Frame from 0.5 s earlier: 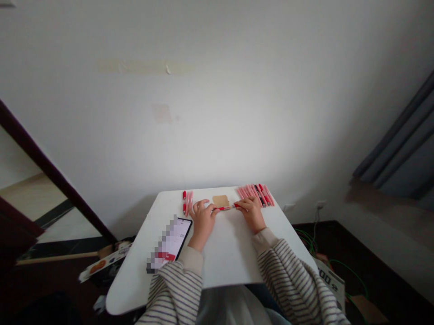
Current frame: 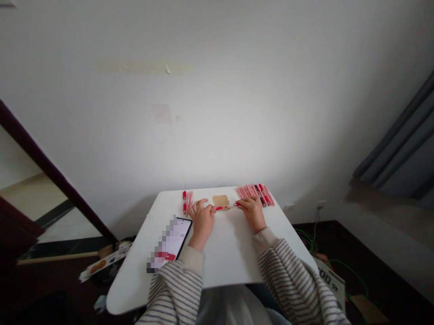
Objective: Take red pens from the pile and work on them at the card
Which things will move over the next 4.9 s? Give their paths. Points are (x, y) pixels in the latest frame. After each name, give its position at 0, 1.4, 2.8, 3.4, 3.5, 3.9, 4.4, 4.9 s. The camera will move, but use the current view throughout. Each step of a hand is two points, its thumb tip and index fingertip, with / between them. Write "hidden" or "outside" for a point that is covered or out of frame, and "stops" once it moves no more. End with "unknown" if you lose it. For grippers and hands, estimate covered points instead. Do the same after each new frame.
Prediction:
red pen grip section: (218, 209) (207, 208) hidden hidden hidden hidden hidden hidden
left hand: (214, 208)/(214, 211) (205, 210)/(201, 210) (222, 215)/(222, 214) (221, 215)/(222, 213) (220, 215)/(221, 212) (219, 215)/(219, 213) stops

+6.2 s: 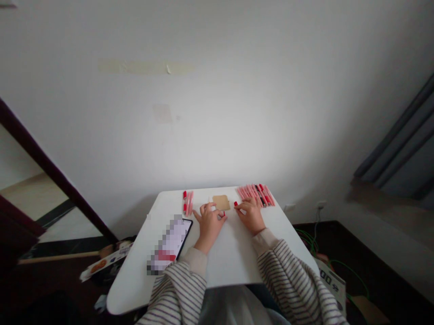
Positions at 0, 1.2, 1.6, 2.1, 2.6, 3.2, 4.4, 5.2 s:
red pen grip section: hidden hidden hidden (208, 210) (220, 209) (215, 209) (203, 209) hidden
left hand: (225, 218)/(223, 217) (226, 215)/(224, 217) (223, 215)/(221, 215) (208, 212)/(206, 213) (217, 212)/(216, 209) (213, 211)/(213, 209) (203, 210)/(200, 211) (217, 213)/(217, 211)

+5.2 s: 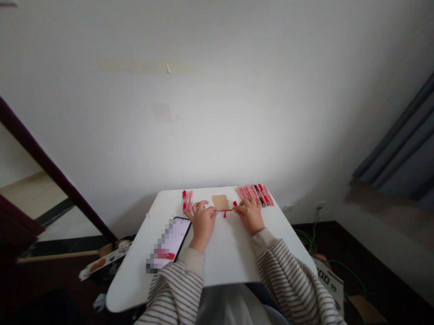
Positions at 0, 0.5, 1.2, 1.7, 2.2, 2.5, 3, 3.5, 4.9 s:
red ink refill: (225, 210) (229, 206) (222, 211) (212, 213) (214, 213) (213, 213) (212, 208) hidden (222, 211)
left hand: (216, 213)/(216, 211) (208, 213)/(206, 211) (215, 216)/(214, 213) (209, 220)/(209, 219) (212, 220)/(211, 218) (212, 220)/(210, 218) (219, 218)/(217, 212) (223, 216)/(222, 215) (221, 214)/(221, 212)
right hand: (235, 209)/(233, 209) (239, 207)/(236, 207) (233, 209)/(230, 208) (225, 209)/(224, 208) (227, 204)/(226, 205) (229, 205)/(226, 202) (233, 212)/(227, 211) (231, 210)/(228, 210) (240, 210)/(232, 210)

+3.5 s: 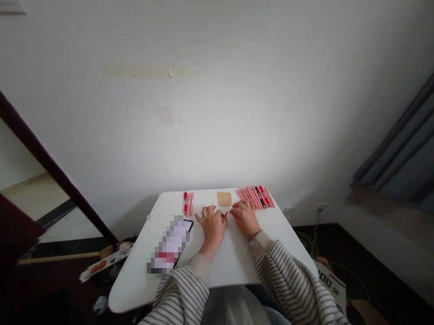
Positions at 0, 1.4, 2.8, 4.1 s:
red ink refill: hidden (223, 214) (214, 212) (218, 212)
left hand: (224, 218)/(223, 217) (222, 216)/(222, 214) (217, 217)/(214, 212) (209, 215)/(211, 215)
right hand: (232, 212)/(229, 212) (241, 212)/(233, 212) (238, 206)/(235, 204) (237, 209)/(234, 206)

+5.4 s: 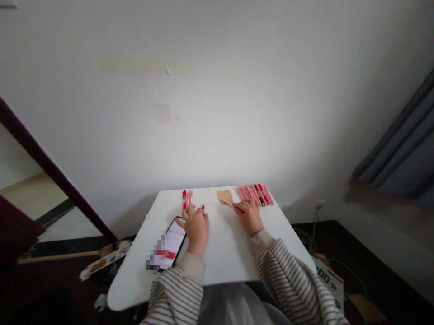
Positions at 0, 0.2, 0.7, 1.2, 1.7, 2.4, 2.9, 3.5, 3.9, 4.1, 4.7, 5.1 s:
red pen grip section: (203, 208) (202, 208) (203, 207) hidden hidden hidden (207, 207) (206, 209) (209, 208) (211, 208) (215, 209) (220, 212)
left hand: (204, 215)/(202, 212) (204, 214)/(203, 211) (203, 213)/(203, 212) (207, 212)/(208, 211) (209, 212)/(211, 211) (210, 212)/(211, 211) (213, 212)/(215, 212) (204, 214)/(202, 212) (205, 213)/(205, 210) (206, 212)/(206, 209) (209, 211)/(210, 210) (214, 213)/(215, 212)

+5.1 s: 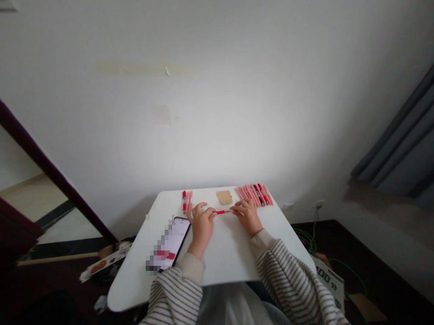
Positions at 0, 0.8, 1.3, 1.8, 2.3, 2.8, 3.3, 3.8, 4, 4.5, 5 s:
tan square card: (224, 197) (224, 197) (224, 197) (224, 197) (224, 197) (224, 197) (224, 197) (224, 197) (224, 197) (224, 197) (222, 207)
clear pen barrel with red cap: (230, 210) (232, 210) (231, 210) (231, 211) (231, 211) (232, 207) (247, 205) (249, 205) (249, 205) (248, 205) (246, 201)
red pen grip section: (220, 212) (220, 211) (220, 211) (221, 212) (220, 212) (219, 210) (236, 214) (238, 212) (238, 212) (238, 210) (234, 200)
left hand: (214, 213)/(215, 212) (214, 212)/(215, 211) (214, 212)/(215, 210) (215, 212)/(216, 210) (214, 211)/(215, 213) (214, 211)/(214, 210) (221, 219)/(220, 211) (222, 223)/(221, 215) (222, 222)/(221, 215) (224, 212)/(224, 202) (219, 214)/(221, 211)
right hand: (233, 210)/(229, 208) (230, 211)/(231, 206) (231, 210)/(233, 209) (233, 208)/(234, 211) (232, 210)/(231, 210) (233, 209)/(237, 204) (257, 193)/(251, 197) (260, 194)/(252, 202) (260, 194)/(253, 202) (261, 194)/(251, 199) (246, 197)/(246, 200)

